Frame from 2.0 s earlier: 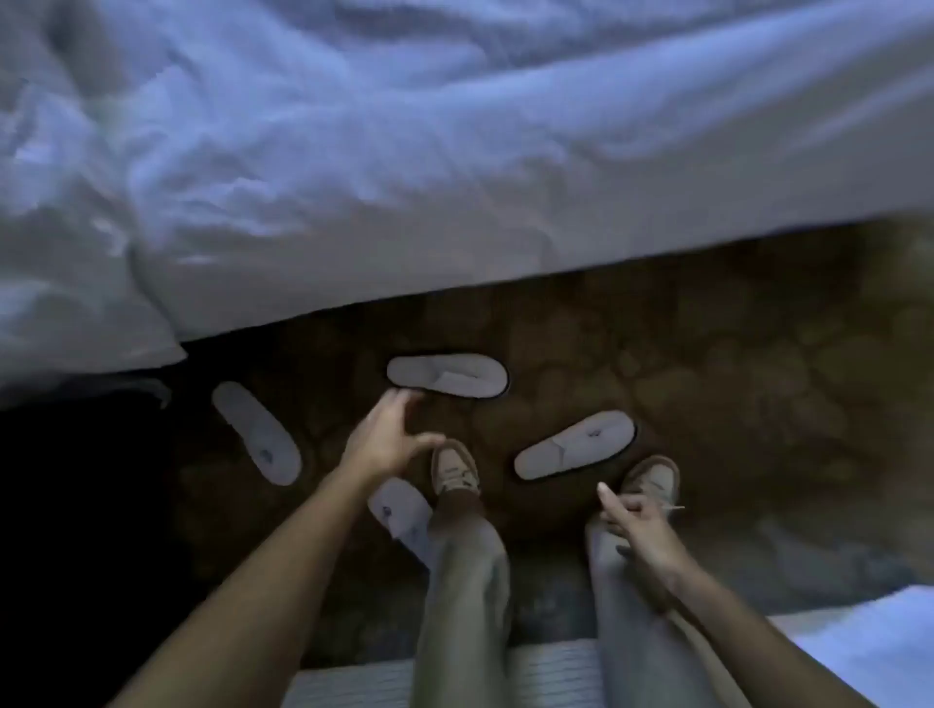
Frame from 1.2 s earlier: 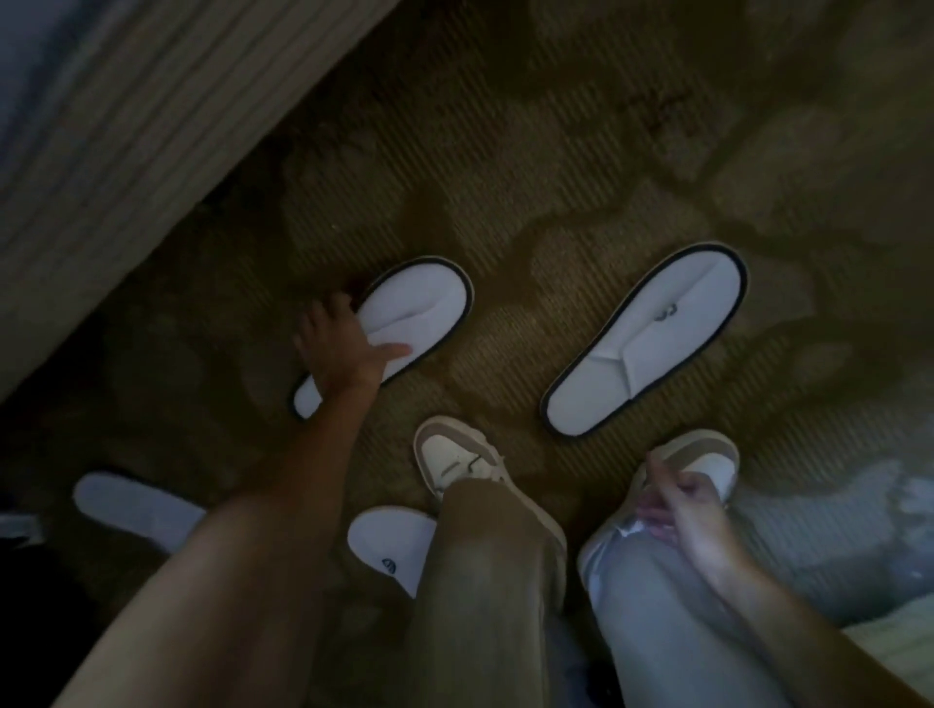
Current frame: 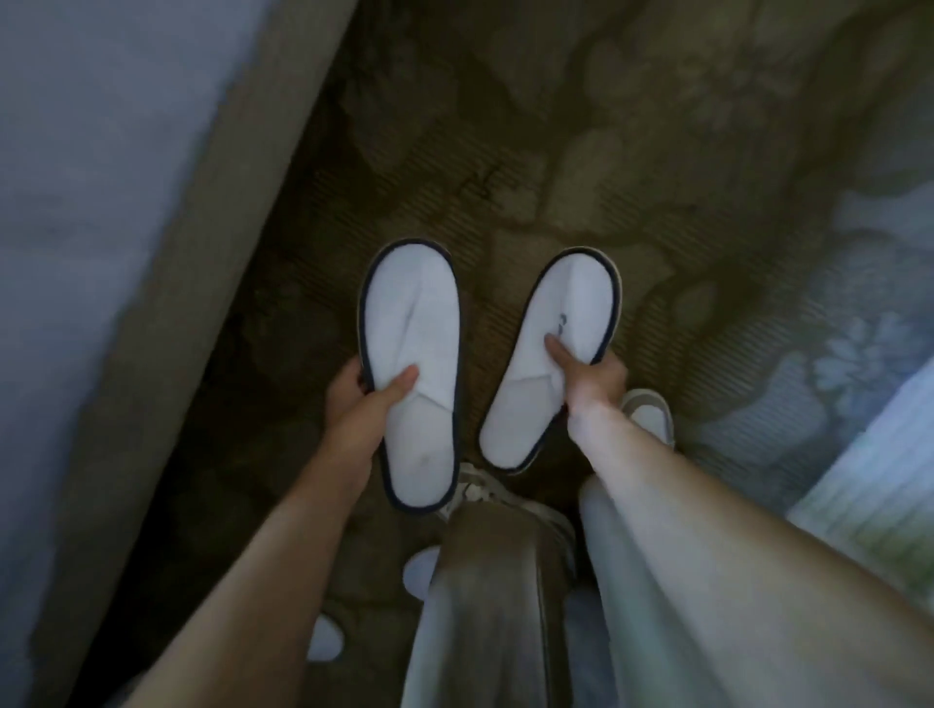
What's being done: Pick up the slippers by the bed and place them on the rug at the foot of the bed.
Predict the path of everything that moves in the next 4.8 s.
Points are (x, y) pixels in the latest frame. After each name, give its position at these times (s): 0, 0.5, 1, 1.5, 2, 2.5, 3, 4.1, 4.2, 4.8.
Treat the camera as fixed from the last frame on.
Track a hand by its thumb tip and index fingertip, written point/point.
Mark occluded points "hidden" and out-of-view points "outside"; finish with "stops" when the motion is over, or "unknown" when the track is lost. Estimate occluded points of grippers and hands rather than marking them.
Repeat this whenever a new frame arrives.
white slipper with dark trim: (413, 374) hidden hidden hidden hidden hidden outside outside outside outside
white slipper with dark trim and logo: (552, 359) hidden hidden hidden hidden hidden outside outside outside outside

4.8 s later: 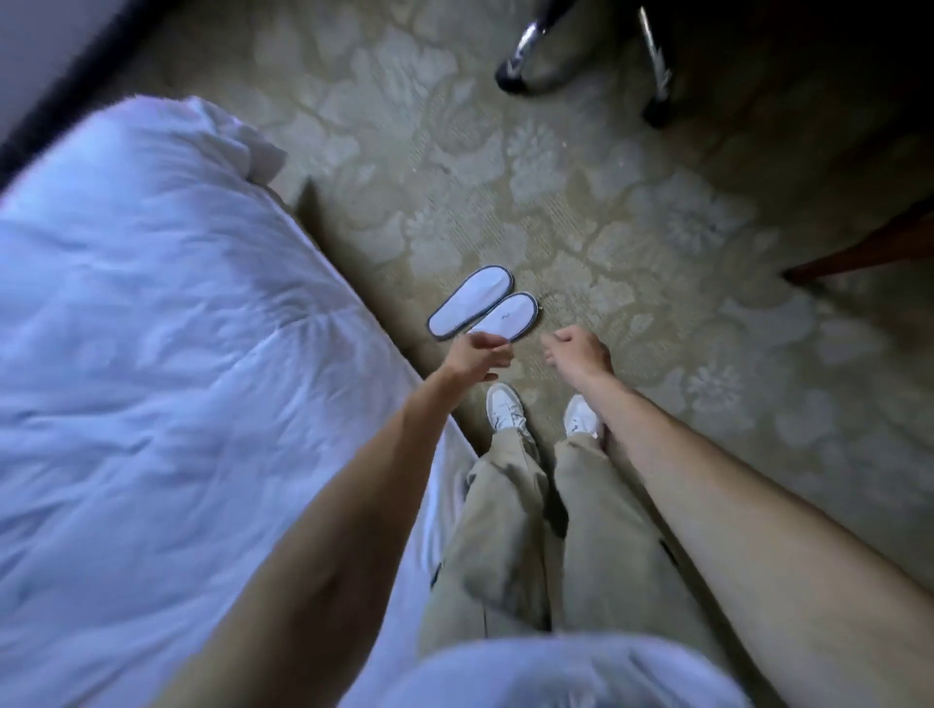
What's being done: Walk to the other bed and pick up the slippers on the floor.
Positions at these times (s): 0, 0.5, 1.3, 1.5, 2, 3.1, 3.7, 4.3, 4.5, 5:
left hand: (512, 350)/(512, 348) (594, 595)/(597, 590) outside outside outside outside outside outside outside outside
right hand: (544, 336)/(543, 361) (700, 511)/(695, 516) outside outside outside outside outside outside outside outside

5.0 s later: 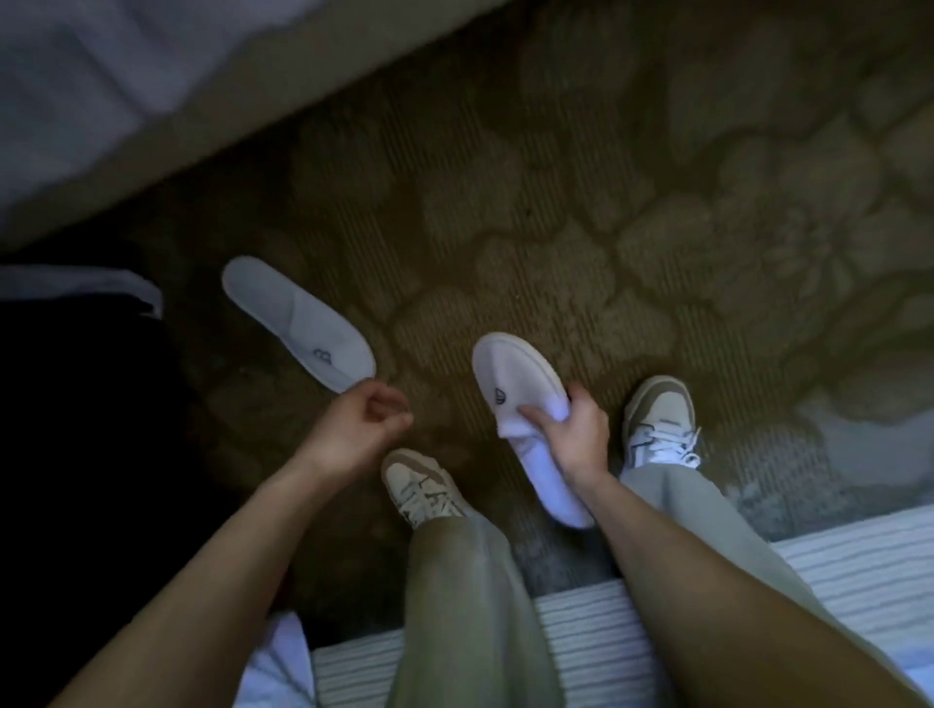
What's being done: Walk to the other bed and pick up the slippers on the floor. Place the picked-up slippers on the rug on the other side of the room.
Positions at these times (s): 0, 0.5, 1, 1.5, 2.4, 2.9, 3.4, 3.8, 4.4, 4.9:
all-white slipper with logo: (534, 428) (456, 429) (417, 463) (425, 435) hidden hidden hidden hidden hidden outside
all-white slipper with logo: (298, 324) (298, 324) (307, 330) (287, 331) hidden hidden hidden hidden hidden outside
left hand: (412, 413)/(412, 396) (225, 375)/(258, 317) (290, 350)/(344, 298) (272, 338)/(290, 311) unknown
right hand: (519, 406)/(548, 410) (467, 404)/(490, 415) (438, 454)/(451, 455) (437, 426)/(452, 430) unknown

